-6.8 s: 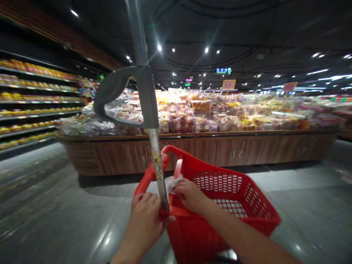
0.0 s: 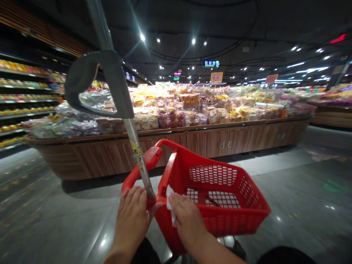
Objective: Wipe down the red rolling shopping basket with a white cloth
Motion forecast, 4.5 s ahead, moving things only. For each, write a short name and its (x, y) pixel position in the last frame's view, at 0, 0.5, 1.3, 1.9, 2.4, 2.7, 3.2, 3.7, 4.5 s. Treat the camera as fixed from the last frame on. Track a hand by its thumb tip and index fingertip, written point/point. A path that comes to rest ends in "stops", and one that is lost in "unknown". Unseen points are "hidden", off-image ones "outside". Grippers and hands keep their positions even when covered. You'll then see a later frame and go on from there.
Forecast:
red rolling shopping basket: (199, 194) (194, 192) (193, 186) (191, 184) (188, 184) (190, 180) (186, 177) (182, 174) (176, 174)
white cloth: (171, 202) (186, 196) (218, 194) (224, 193) (231, 193) (208, 189) (223, 195) (217, 198) (204, 192)
left hand: (156, 202)/(149, 194) (157, 196)/(148, 189) (153, 191)/(148, 185) (151, 185)/(144, 180) (148, 178)/(143, 173) (180, 185)/(179, 177) (193, 187)/(187, 180) (184, 184)/(179, 177) (190, 191)/(187, 183)
right hand: (180, 210)/(168, 198) (191, 210)/(180, 195) (220, 208)/(208, 192) (228, 203)/(217, 190) (233, 201)/(224, 189) (210, 198)/(201, 187) (230, 205)/(219, 191) (227, 211)/(214, 196) (211, 206)/(200, 197)

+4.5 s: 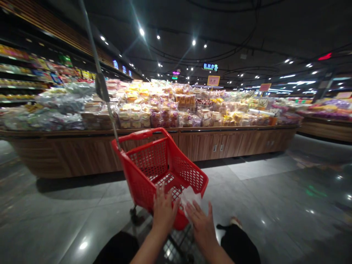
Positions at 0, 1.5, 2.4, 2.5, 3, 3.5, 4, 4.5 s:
red rolling shopping basket: (162, 177) (161, 175) (159, 176) (159, 177) (155, 179) (155, 178) (153, 179) (152, 183)
white cloth: (190, 199) (181, 205) (194, 191) (184, 202) (184, 201) (192, 191) (187, 196) (189, 196)
left hand: (175, 197)/(172, 188) (166, 200)/(167, 193) (159, 202)/(162, 195) (157, 202)/(160, 196) (150, 206)/(150, 207) (178, 209)/(174, 214) (168, 213)/(165, 221) (163, 221)/(161, 226)
right hand: (195, 214)/(185, 204) (180, 220)/(170, 209) (192, 201)/(186, 193) (183, 211)/(176, 202) (183, 210)/(176, 202) (192, 200)/(185, 193) (188, 206)/(180, 199) (197, 196)/(192, 194)

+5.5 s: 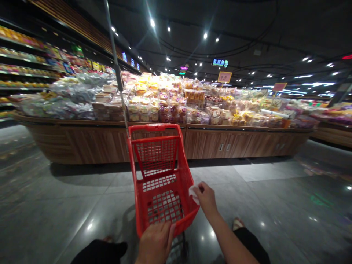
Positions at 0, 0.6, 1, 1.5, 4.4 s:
red rolling shopping basket: (160, 180) (160, 181) (160, 180) (160, 180) (159, 192)
white cloth: (194, 193) (191, 192) (192, 204) (193, 215) (185, 196)
left hand: (172, 226)/(171, 227) (168, 230)/(167, 233) (168, 230)/(165, 232) (170, 225)/(166, 229) (181, 229)/(181, 231)
right hand: (195, 187)/(195, 190) (192, 186)/(195, 190) (194, 197)/(197, 201) (196, 205)/(198, 210) (189, 184)/(190, 187)

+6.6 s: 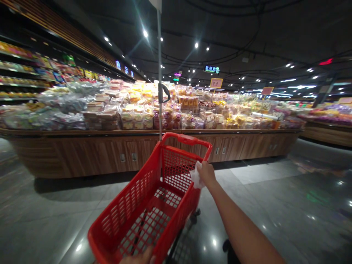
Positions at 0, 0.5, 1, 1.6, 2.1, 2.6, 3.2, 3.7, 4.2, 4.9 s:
red rolling shopping basket: hidden (157, 197) (158, 197) (159, 195) (158, 196) (158, 195) (157, 195) (155, 194) (154, 193) (150, 192)
white cloth: (196, 176) (201, 172) (201, 174) (204, 172) (205, 174) (210, 172) (212, 177) (220, 179) (205, 182) (225, 176)
right hand: (197, 166)/(200, 169) (200, 181)/(194, 178) (200, 178)/(197, 178) (203, 176)/(200, 173) (204, 178)/(200, 175) (208, 178)/(203, 173) (209, 181)/(205, 178) (219, 185)/(214, 183) (209, 190)/(204, 193) (230, 180)/(227, 181)

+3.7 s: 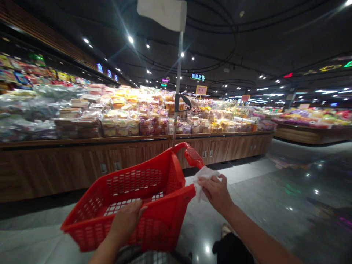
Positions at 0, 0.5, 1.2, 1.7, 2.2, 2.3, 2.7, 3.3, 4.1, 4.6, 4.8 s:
red rolling shopping basket: (140, 204) (139, 204) (135, 203) (128, 205) (128, 206) stops
white cloth: (204, 180) (189, 185) (208, 177) (184, 178) (185, 179) (187, 182) (186, 172) (191, 169) (177, 169) (178, 178) (176, 169)
left hand: (144, 206)/(141, 209) (139, 206)/(137, 208) (129, 210)/(127, 208) (175, 207)/(168, 201) (181, 202)/(172, 201) (181, 201)/(172, 200) (179, 208)/(169, 204) (174, 213)/(165, 207) (191, 218)/(177, 214) (185, 227)/(170, 223) (184, 228)/(169, 223)
right hand: (203, 186)/(198, 185) (194, 193)/(190, 196) (212, 181)/(210, 182) (188, 176)/(189, 176) (192, 176)/(192, 175) (192, 178)/(193, 176) (189, 168)/(192, 169) (191, 165)/(193, 166) (178, 170)/(176, 170) (178, 172)/(177, 177) (179, 169)/(177, 172)

